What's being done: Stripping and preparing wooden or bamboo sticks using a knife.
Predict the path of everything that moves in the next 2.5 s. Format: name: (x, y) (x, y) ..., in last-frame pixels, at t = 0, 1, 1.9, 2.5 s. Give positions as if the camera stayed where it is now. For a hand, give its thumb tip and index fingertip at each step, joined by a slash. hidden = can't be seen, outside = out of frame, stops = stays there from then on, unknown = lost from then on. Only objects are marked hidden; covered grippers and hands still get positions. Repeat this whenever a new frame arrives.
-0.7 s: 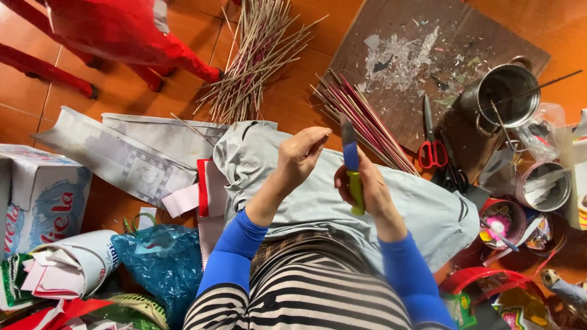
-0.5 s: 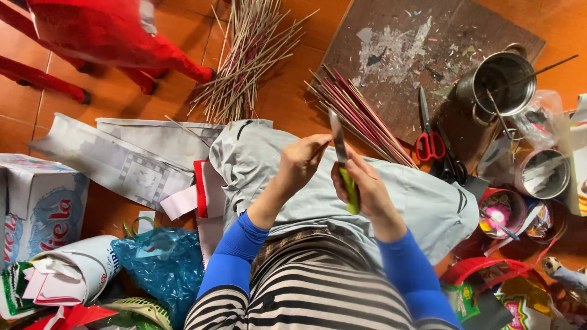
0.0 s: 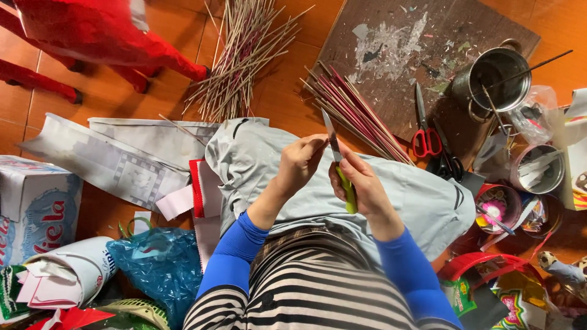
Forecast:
knife with yellow-green handle: (338, 161) (344, 154) (321, 152) (319, 156)
thin bamboo stick: (327, 140) (337, 141) (313, 134) (308, 138)
left hand: (324, 143)/(326, 137) (333, 142)/(336, 137) (316, 139)/(322, 139) (312, 139)/(320, 139)
right hand: (344, 162)/(331, 142) (347, 154)/(344, 142) (321, 151)/(316, 131) (318, 150)/(311, 135)

